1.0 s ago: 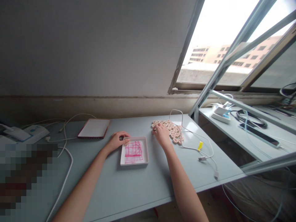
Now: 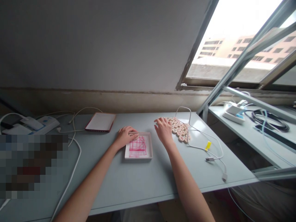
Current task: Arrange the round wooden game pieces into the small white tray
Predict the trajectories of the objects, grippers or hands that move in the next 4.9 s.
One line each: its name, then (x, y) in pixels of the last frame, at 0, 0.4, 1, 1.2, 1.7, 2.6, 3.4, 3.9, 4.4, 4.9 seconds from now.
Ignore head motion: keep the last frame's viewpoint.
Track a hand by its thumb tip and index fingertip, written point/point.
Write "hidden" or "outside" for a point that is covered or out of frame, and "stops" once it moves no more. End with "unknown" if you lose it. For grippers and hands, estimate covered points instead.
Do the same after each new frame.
round wooden game piece: (136, 136) (135, 137) (132, 137) (132, 137) (132, 136) hidden (128, 136) stops
round wooden game piece: hidden (155, 126) (135, 135) (134, 135) (132, 136) stops
pair of round wooden game pieces: hidden hidden hidden hidden (159, 122) (141, 133) stops
round wooden game piece: hidden hidden hidden hidden hidden hidden (165, 130) (147, 130) (130, 139) (130, 139)
left hand: (137, 134)/(136, 133) (136, 133)/(135, 133) (135, 132)/(133, 133) (134, 132)/(134, 132) (134, 131)/(133, 132) (138, 134)/(136, 132) (132, 131)/(131, 129) (132, 132)/(131, 132) stops
right hand: (155, 125)/(155, 123) (156, 126)/(157, 124) (141, 135)/(140, 133) (140, 135)/(140, 134) (156, 123)/(158, 117) (146, 134)/(144, 131) (165, 130)/(168, 128) (146, 131)/(147, 129) (131, 142)/(129, 138) (132, 142)/(131, 137)

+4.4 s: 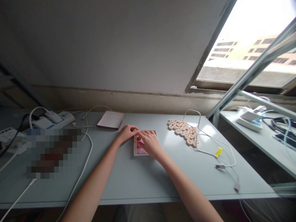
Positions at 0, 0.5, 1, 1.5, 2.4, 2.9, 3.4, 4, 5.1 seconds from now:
round wooden game piece: hidden hidden hidden (168, 128) (143, 135) stops
round wooden game piece: hidden hidden hidden hidden hidden hidden (164, 126) (147, 135) (147, 137)
right hand: (139, 141)/(137, 137) (140, 140)/(139, 135) (142, 138)/(143, 139) (170, 129)/(171, 127) (144, 140)/(142, 136) (162, 125)/(162, 121) (165, 127)/(161, 124) (147, 136)/(146, 137) (169, 130)/(174, 126)

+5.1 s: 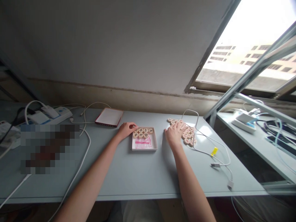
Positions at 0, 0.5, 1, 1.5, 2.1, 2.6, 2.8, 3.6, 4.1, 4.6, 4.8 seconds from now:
round wooden game piece: hidden (169, 128) (164, 129) (152, 133) stops
round wooden game piece: hidden hidden hidden hidden hidden (176, 130) (166, 128) (137, 138) stops
right hand: (167, 129)/(172, 125) (170, 126)/(169, 122) (164, 128)/(163, 127) (153, 137)/(151, 134) (158, 130)/(157, 131) (177, 130)/(177, 131) (165, 128)/(165, 127) (138, 142)/(137, 137) (139, 140)/(141, 140) (169, 124)/(170, 119) (167, 125)/(166, 124)

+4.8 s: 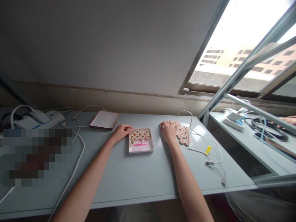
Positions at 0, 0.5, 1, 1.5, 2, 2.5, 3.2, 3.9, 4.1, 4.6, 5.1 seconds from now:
round wooden game piece: (161, 126) (137, 138) stops
round wooden game piece: hidden hidden hidden (163, 130) (155, 129) (142, 139) stops
round wooden game piece: hidden hidden hidden hidden hidden hidden hidden (166, 126) (159, 128) (148, 137) (148, 138)
left hand: (134, 130)/(134, 130) (132, 128)/(132, 128) (132, 127)/(133, 128) (133, 127)/(133, 124) (141, 136)/(145, 133) (141, 136)/(143, 129) (141, 136)/(143, 128) (140, 139)/(142, 127) (137, 132)/(139, 123) (131, 128)/(133, 122) (131, 128)/(131, 122)
right hand: (164, 126)/(162, 125) (141, 141)/(137, 136) (143, 137)/(144, 137) (163, 129)/(164, 124) (154, 128)/(156, 127) (144, 143)/(142, 136) (144, 141)/(144, 140) (166, 126)/(165, 124) (158, 128)/(158, 127) (149, 140)/(148, 138) (160, 129)/(160, 130)

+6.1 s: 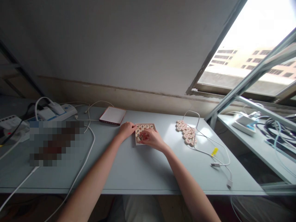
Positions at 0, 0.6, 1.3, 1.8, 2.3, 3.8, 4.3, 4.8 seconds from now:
round wooden game piece: hidden hidden hidden (179, 130) (176, 132) (143, 140) stops
round wooden game piece: hidden hidden hidden hidden hidden hidden (170, 138) (152, 139)
right hand: (140, 142)/(141, 136) (141, 139)/(141, 137) (153, 129)/(153, 131) (180, 131)/(181, 128) (177, 130)/(178, 129) (171, 125)/(173, 122) (171, 137)/(170, 138) (152, 142)/(152, 136)

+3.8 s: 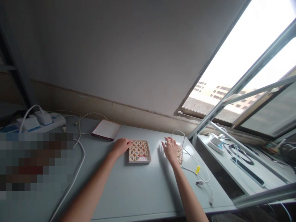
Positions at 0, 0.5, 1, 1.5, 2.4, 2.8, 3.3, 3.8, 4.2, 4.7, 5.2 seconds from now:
round wooden game piece: hidden (161, 156) (145, 157) (142, 159) stops
round wooden game piece: hidden hidden hidden hidden (157, 147) (148, 158) stops
round wooden game piece: hidden hidden hidden hidden hidden hidden hidden hidden (167, 144) (156, 143) (141, 145)
left hand: (132, 141)/(128, 146) (132, 142)/(128, 146) (132, 142)/(128, 146) (132, 141)/(128, 146) (132, 142)/(128, 147) (132, 142)/(128, 146) (132, 142)/(128, 146) (131, 140)/(128, 141) (132, 140)/(132, 141) (134, 141)/(135, 142) (136, 140)/(135, 143)
right hand: (163, 143)/(164, 140) (162, 155)/(162, 156) (147, 160)/(147, 154) (147, 158)/(146, 159) (158, 149)/(158, 145) (151, 161)/(150, 155) (152, 165)/(149, 159) (163, 148)/(165, 142) (167, 142)/(170, 138) (159, 144)/(156, 139) (145, 144)/(142, 137)

